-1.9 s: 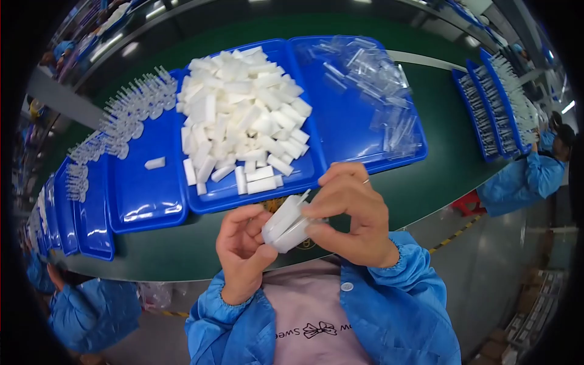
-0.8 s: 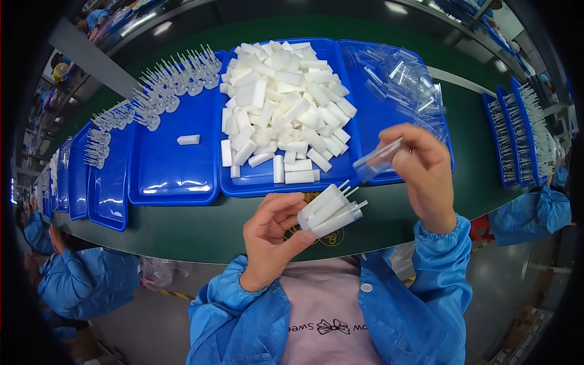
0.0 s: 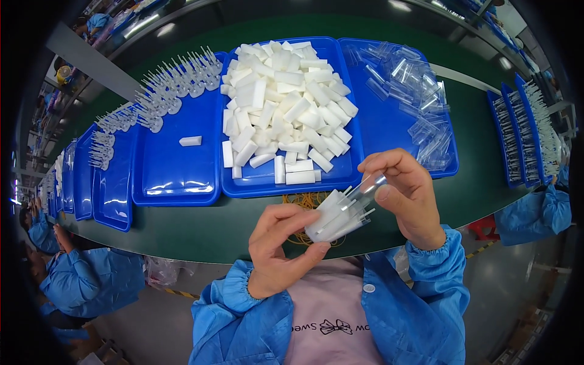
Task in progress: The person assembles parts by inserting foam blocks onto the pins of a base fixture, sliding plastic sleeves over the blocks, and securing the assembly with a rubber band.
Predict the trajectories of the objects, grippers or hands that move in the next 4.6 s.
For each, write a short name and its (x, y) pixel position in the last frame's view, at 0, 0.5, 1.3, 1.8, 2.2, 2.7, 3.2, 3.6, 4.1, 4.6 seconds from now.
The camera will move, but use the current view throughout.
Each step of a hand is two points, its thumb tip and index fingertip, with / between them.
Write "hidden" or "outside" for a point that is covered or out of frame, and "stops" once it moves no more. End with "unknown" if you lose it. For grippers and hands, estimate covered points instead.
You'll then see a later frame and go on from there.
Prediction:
pin fixture filled with white foam blocks: (334, 218) (337, 230) (320, 233) (330, 208) (346, 224) (351, 220) (329, 210) (328, 210) (332, 210) (332, 217)
clear plastic sleeve: (362, 193) (360, 213) (344, 226) (365, 199) (365, 222) (360, 225) hidden hidden hidden hidden
clear plastic sleeve: hidden hidden hidden hidden hidden hidden hidden hidden (386, 167) (367, 203)
left hand: (325, 245)/(313, 214) (330, 243)/(326, 221) (314, 232)/(310, 216) (306, 224)/(300, 189) (327, 245)/(321, 212) (331, 242)/(324, 206) (316, 232)/(303, 188) (314, 230)/(300, 187) (324, 234)/(312, 199) (326, 241)/(315, 213)
right hand: (373, 194)/(367, 167) (373, 216)/(370, 185) (352, 235)/(359, 209) (378, 204)/(383, 179) (382, 222)/(388, 214) (371, 227)/(379, 220) (415, 158)/(420, 137) (380, 144)/(382, 124) (395, 166)/(396, 146) (378, 204)/(383, 185)

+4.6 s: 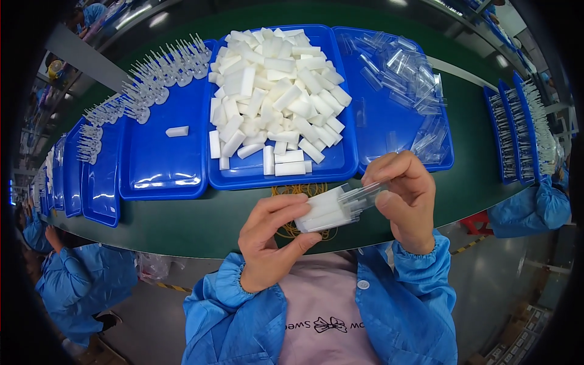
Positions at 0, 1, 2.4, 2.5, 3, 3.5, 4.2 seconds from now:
pin fixture filled with white foam blocks: (324, 211) (323, 225) (339, 216) (339, 218) (332, 210) (319, 206) (328, 212)
clear plastic sleeve: (361, 197) (351, 221) (358, 226) (353, 229) (339, 222) hidden hidden
clear plastic sleeve: (360, 113) (360, 113) (360, 113) (360, 113) (360, 113) (365, 108) (377, 185)
left hand: (318, 236)/(306, 207) (311, 233)/(311, 220) (322, 245)/(312, 210) (323, 247)/(313, 212) (320, 240)/(306, 199) (306, 233)/(284, 194) (313, 241)/(299, 213)
right hand: (373, 198)/(379, 178) (349, 234)/(361, 205) (371, 233)/(381, 222) (366, 236)/(377, 226) (357, 225)/(360, 210) (363, 118)/(363, 98) (378, 192)/(385, 159)

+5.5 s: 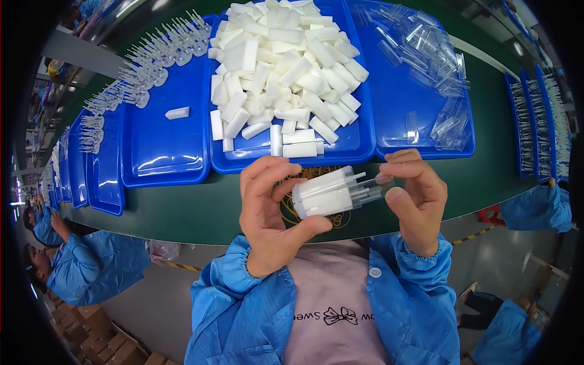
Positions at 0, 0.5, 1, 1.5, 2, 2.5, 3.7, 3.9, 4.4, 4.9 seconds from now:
pin fixture filled with white foam blocks: (324, 194) (333, 204) (341, 218) (334, 191) (336, 207) (324, 209) (326, 207) (325, 201) (213, 190) (307, 213)
clear plastic sleeve: (370, 190) (379, 195) (368, 218) (347, 194) hidden hidden hidden hidden hidden hidden
yellow rubber band: hidden hidden hidden hidden hidden hidden hidden hidden (340, 210) (347, 200)
left hand: (332, 225)/(289, 164) (325, 238)/(304, 189) (334, 248)/(306, 194) (335, 223)/(314, 158) (343, 218)/(355, 171) (357, 205)/(361, 185) (358, 208)/(364, 179) (358, 205)/(364, 168) (244, 194)/(233, 140) (339, 214)/(334, 186)
right hand: (381, 195)/(382, 169) (395, 198)/(401, 175) (385, 228)/(397, 211) (364, 213)/(371, 165) (339, 223)/(340, 180) (331, 234)/(327, 177) (332, 226)/(329, 182) (329, 237)/(334, 178) (349, 194)/(352, 191) (361, 194)/(363, 192)

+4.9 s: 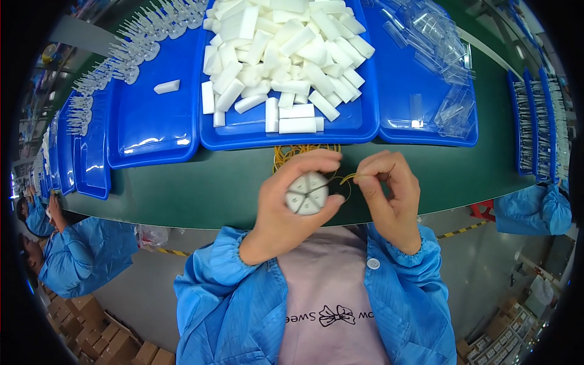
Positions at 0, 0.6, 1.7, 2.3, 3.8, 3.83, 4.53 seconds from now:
pin fixture filled with white foam blocks: (307, 193) (341, 190) (319, 196) outside outside stops
white foam block: (167, 87) (167, 87) (167, 87) (167, 87) (327, 165) (327, 165) (369, 122)
translucent pin fixture with round base: hidden hidden hidden hidden (117, 73) (117, 73) (126, 89)
left hand: (338, 197)/(333, 166) (339, 208)/(361, 143) (324, 188)/(350, 151) (152, 126)/(148, 107) (172, 83)/(171, 70) (162, 80)/(159, 67) (134, 104)/(127, 97)
right hand: (362, 176)/(364, 174) (331, 240)/(311, 233) (323, 219)/(319, 191) outside (371, 171)/(337, 167) (369, 172)/(336, 170) (397, 129)/(378, 109)

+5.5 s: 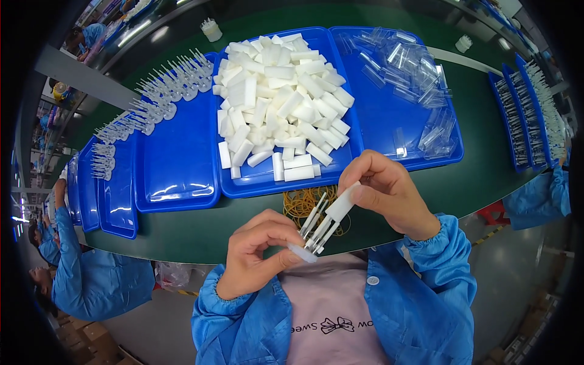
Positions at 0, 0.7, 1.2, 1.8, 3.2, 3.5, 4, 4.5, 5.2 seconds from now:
white foam block: (343, 203) (323, 214) (306, 206) (315, 214) (338, 222) (318, 195) (317, 199) (332, 204) (335, 212)
translucent pin fixture with round base: (309, 239) (311, 224) (292, 210) (298, 217) (306, 222) (292, 205) (289, 210) (298, 212) (299, 219)
white foam block: hidden hidden (319, 133) (326, 170) (319, 211) (297, 193) (297, 197) (309, 201) hidden
white foam block: hidden hidden hidden hidden (301, 120) (303, 121) (323, 126) (312, 141) (304, 196)
left hand: (302, 258)/(301, 242) (306, 242)/(300, 224) (284, 225)/(284, 212) (286, 230)/(291, 219) (305, 233)/(285, 194) (288, 223)/(283, 203) (289, 227)/(285, 213) (297, 231)/(297, 215) (301, 237)/(298, 219)
right hand: (352, 192)/(348, 183) (328, 210)/(323, 192) (328, 141)/(322, 126) (333, 157)/(321, 159) (328, 210)/(327, 193) (321, 137)/(313, 119) (318, 139)/(312, 124) (324, 141)/(303, 118) (319, 182)/(318, 170)

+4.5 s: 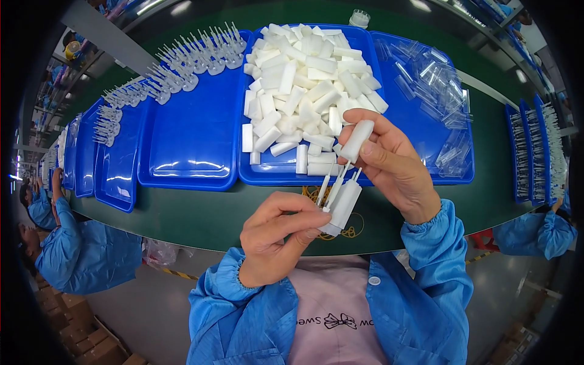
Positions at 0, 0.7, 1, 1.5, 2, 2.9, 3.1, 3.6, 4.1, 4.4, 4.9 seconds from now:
white foam block: (345, 204) (347, 213) (345, 224) (305, 197) (317, 213) hidden hidden hidden hidden hidden hidden
translucent pin fixture with round base: (334, 210) (333, 217) (330, 222) (293, 201) (302, 214) (325, 229) (327, 231) (306, 203) (303, 200) (307, 200) (322, 210)
white foam block: (357, 141) (344, 195) (336, 211) (297, 193) (307, 208) hidden hidden hidden hidden hidden hidden
white foam block: (318, 141) (318, 141) (318, 141) (319, 140) (327, 160) (331, 221) (334, 224) (312, 196) (309, 194) (313, 194) (334, 207)
white foam block: hidden hidden hidden hidden hidden hidden hidden hidden (340, 123) (342, 123) (343, 148)
left hand: (320, 227)/(326, 212) (322, 235)/(327, 217) (320, 231)/(309, 198) (282, 217)/(280, 201) (284, 227)/(288, 214) (314, 244)/(304, 218) (313, 247)/(306, 224) (293, 222)/(295, 209) (291, 220)/(291, 208) (294, 221)/(294, 209) (306, 231)/(312, 218)
right hand: (367, 143)/(344, 115) (357, 183)/(352, 170) (346, 209)/(345, 194) (325, 148)/(324, 132) (338, 164)/(330, 153) (340, 223)/(329, 196) (339, 225)/(330, 203) (341, 142)/(333, 121) (352, 129)/(342, 116) (352, 128)/(346, 119) (353, 150)/(344, 138)

